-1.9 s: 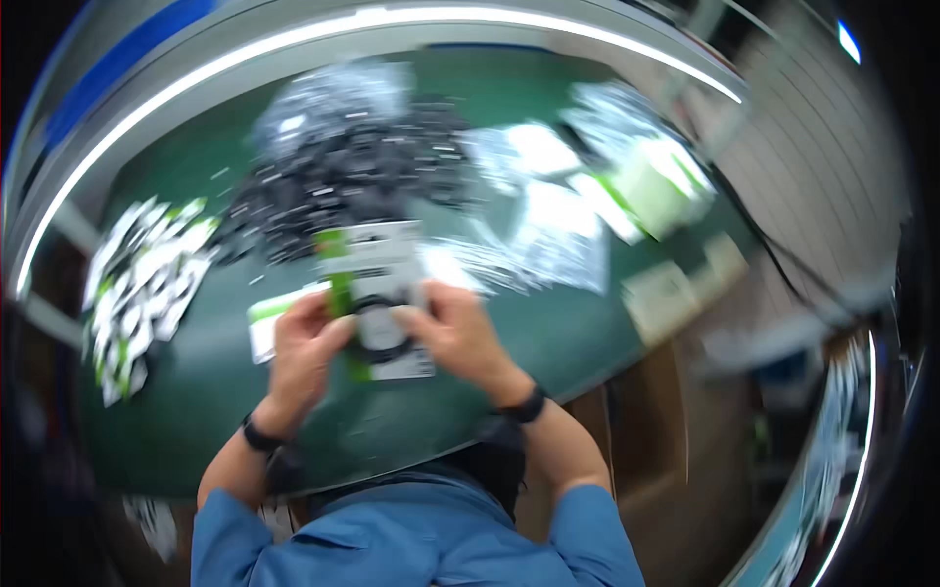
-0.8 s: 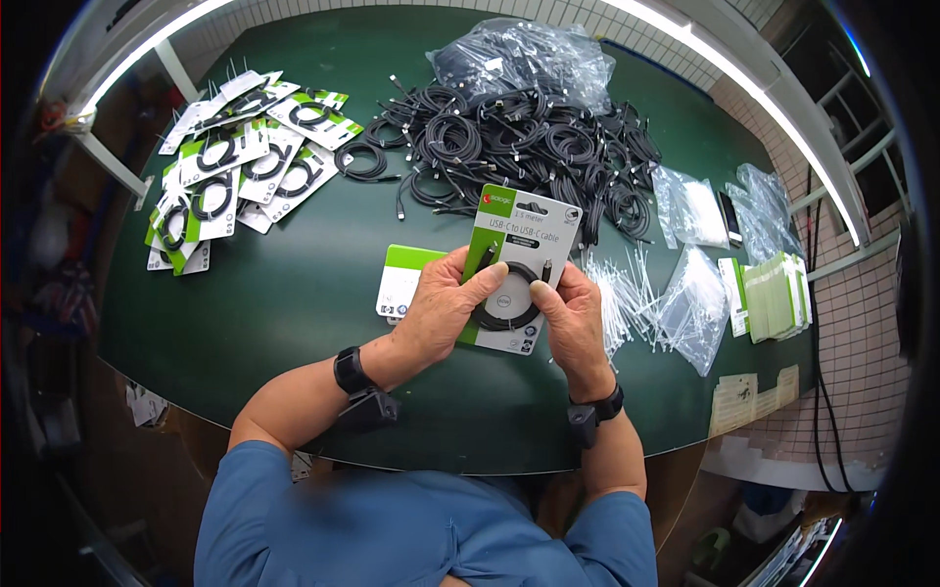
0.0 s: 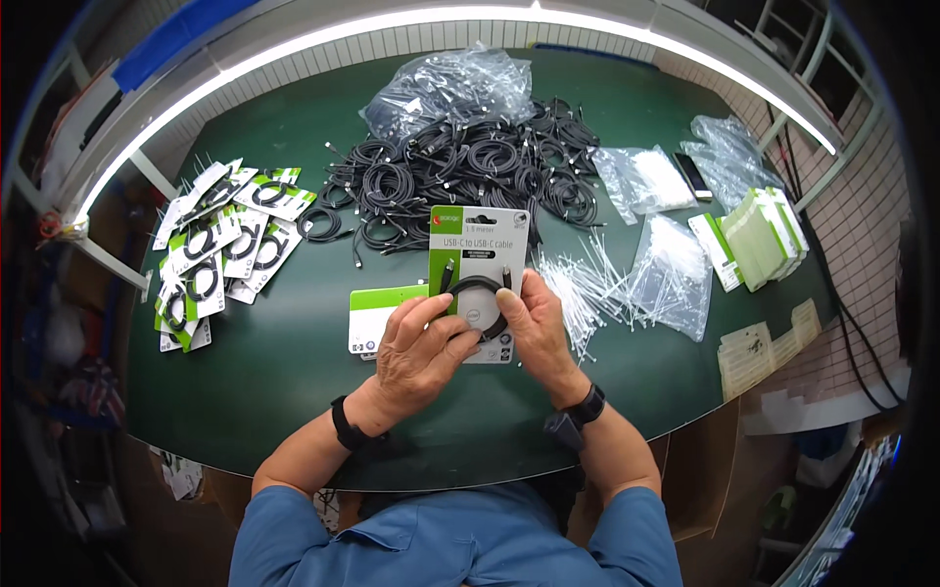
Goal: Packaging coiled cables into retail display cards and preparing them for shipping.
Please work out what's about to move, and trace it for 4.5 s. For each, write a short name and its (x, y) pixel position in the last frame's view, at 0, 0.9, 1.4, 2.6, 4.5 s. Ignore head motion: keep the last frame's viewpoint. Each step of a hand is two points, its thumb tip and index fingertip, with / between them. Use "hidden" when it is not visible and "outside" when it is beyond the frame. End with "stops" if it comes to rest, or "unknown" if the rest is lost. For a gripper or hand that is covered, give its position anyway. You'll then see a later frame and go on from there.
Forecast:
green and white display card with coiled cable: (477, 285) (467, 302) (434, 290) (400, 266) (433, 289)
white zip tie: hidden hidden hidden (546, 325) (517, 302)
left hand: (464, 348)/(473, 334) (436, 316)/(418, 273) (408, 285)/(373, 239) (385, 276)/(376, 254) (445, 324)/(436, 299)
right hand: (499, 290)/(491, 285) (525, 280)/(536, 240) (486, 331)/(494, 314) (545, 329)/(544, 318) (512, 295)/(517, 290)

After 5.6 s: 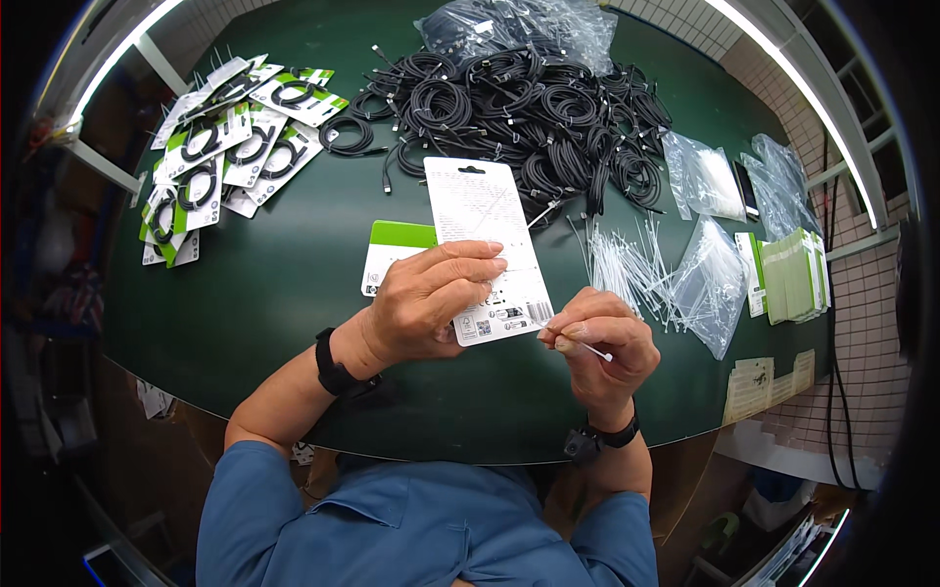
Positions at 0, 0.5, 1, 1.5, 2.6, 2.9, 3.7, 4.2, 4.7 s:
green and white display card with coiled cable: (488, 249) (488, 251) (495, 268) (502, 354) (502, 320) (511, 312) (501, 309) (508, 323) (510, 329)
white zip tie: (582, 343) (581, 339) (545, 341) (566, 358) (521, 332) (528, 333) (528, 358) (551, 320) (549, 286)
left hand: (494, 307)/(475, 293) (486, 307)/(474, 296) (507, 325)/(489, 313) (513, 379)/(519, 374) (493, 277)/(502, 256) (500, 299)/(505, 267) (490, 281)/(498, 255) (501, 294)/(508, 270) (506, 297)/(511, 271)
right hand: (548, 338)/(570, 332) (551, 331)/(568, 329) (530, 331)/(536, 323) (540, 379)/(548, 364) (517, 312)/(512, 310) (523, 310)/(527, 313) (500, 338)/(526, 343) (531, 321)/(558, 325) (544, 292)/(546, 282)

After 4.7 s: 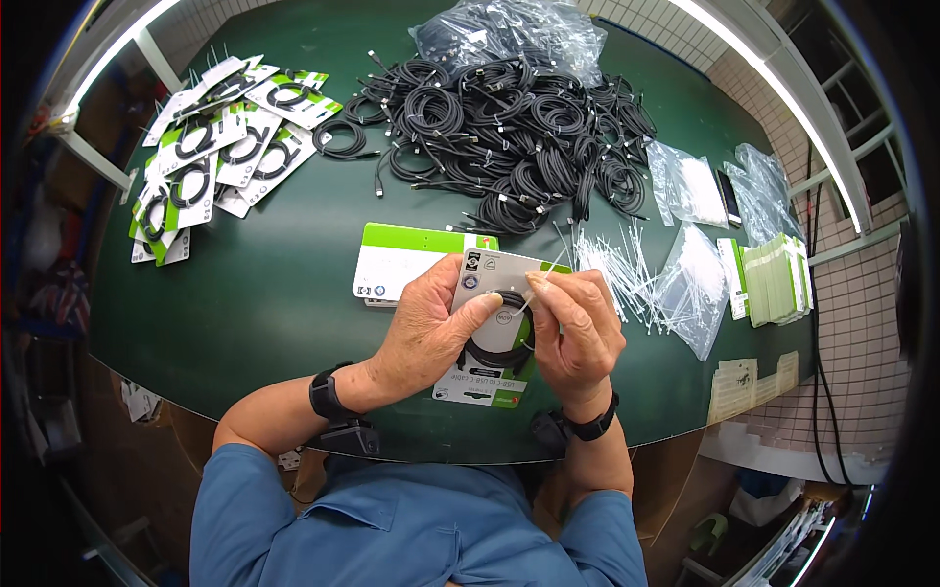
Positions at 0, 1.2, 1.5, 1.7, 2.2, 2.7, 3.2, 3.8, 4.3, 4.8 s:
green and white display card with coiled cable: (499, 327) (497, 327) (500, 325) (497, 328) (494, 329) (509, 346) (504, 348) (502, 355) (497, 362) (481, 345)
white zip tie: (538, 285) (516, 306) (520, 309) (511, 317) (514, 320) (514, 339) (514, 343) (510, 342) (511, 339) hidden
left hand: (495, 297)/(500, 271) (498, 302)/(501, 277) (502, 307)/(502, 279) (499, 308)/(498, 279) (500, 312)/(500, 285) (500, 331)/(502, 302) (495, 340)/(500, 307) (492, 345)/(504, 312) (500, 348)/(500, 312) (491, 317)/(486, 288)
right hand: (532, 291)/(535, 281) (520, 319)/(522, 316) (524, 305)/(526, 299) (519, 308)/(520, 301) (522, 311)/(522, 299) (540, 283)/(533, 280) (525, 310)/(521, 307) (514, 284)/(533, 288) (520, 279)/(539, 287) (584, 262)/(586, 270)

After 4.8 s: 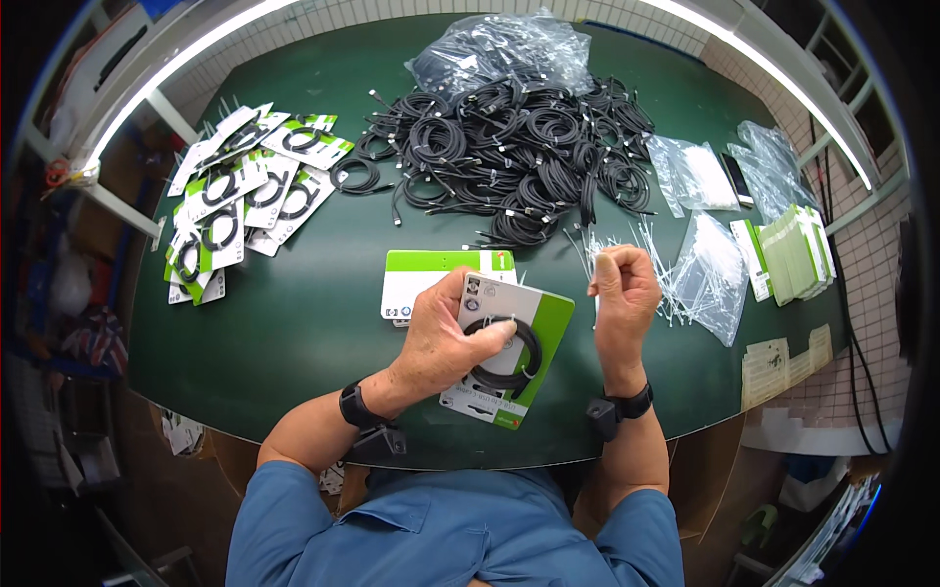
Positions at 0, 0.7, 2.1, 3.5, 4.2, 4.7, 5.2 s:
green and white display card with coiled cable: (504, 349) (503, 312) (521, 297) (457, 270) (265, 208) (234, 195) (253, 217)
left hand: (510, 322)/(504, 296) (503, 287)/(484, 239) (527, 330)/(529, 308) (435, 270)/(435, 234) (247, 200)/(251, 193) (219, 208)/(202, 203) (250, 256)/(245, 223)
right hand: (594, 261)/(598, 269) (530, 291)/(518, 287) (544, 280)/(531, 283) (663, 252)/(661, 248) (607, 293)/(612, 287) (741, 186)/(744, 187) (726, 178)/(740, 185)

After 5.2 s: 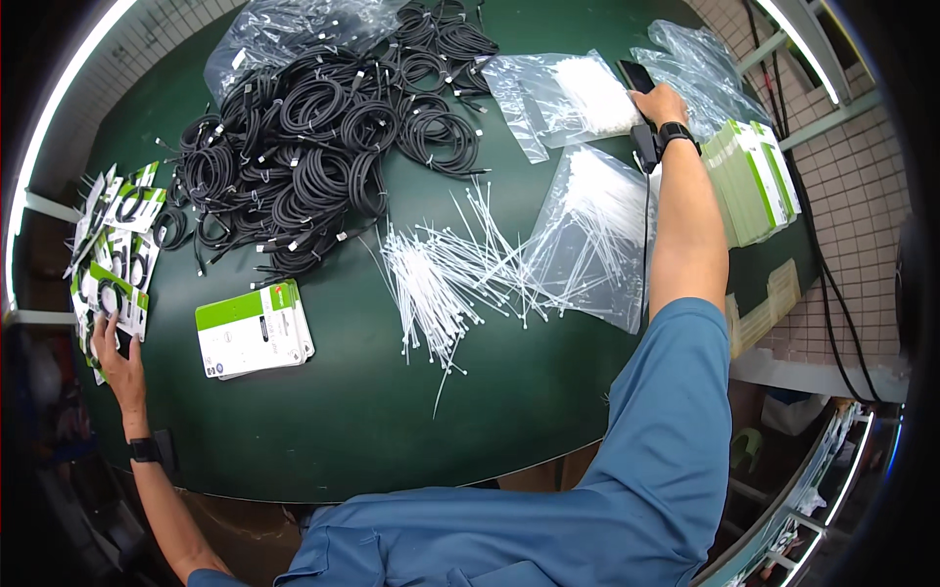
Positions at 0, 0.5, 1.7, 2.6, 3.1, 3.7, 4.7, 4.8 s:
black smartphone: (642, 82) (643, 90) (644, 85) (648, 99) (645, 109) (634, 133) stops
left hand: (127, 335)/(111, 311) (140, 328)/(128, 304) (156, 349)/(147, 332) (151, 350)/(140, 333) outside unknown
right hand: (634, 91)/(655, 97) (632, 101)/(657, 100) (631, 99)/(671, 71) (637, 108)/(673, 101) (641, 113)/(671, 98) (382, 248)/(370, 208) (367, 258)/(363, 234) (367, 258)/(363, 234)

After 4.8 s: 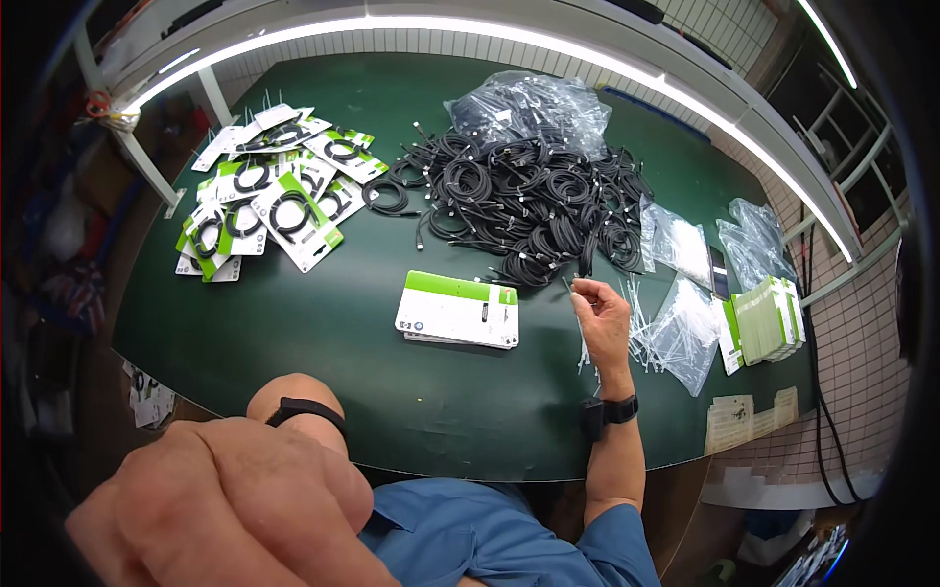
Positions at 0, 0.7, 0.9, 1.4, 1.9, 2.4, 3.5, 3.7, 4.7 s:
coiled black cable: (587, 251) (587, 251) (587, 251) (599, 241) (585, 250) (520, 283) (517, 280) (530, 289) (562, 276)
left hand: outside outside outside outside/(574, 583) (535, 318)/(542, 305) (490, 268)/(510, 281) (518, 326)/(534, 285) (529, 328)/(546, 290) (526, 326)/(527, 308)
right hand: (573, 296)/(574, 281) (588, 283)/(601, 264) (579, 274)/(593, 251) (598, 254)/(608, 244) (622, 259)/(606, 252) (553, 293)/(531, 282) (514, 338)/(521, 301) (547, 327)/(531, 299) (597, 290)/(569, 270)

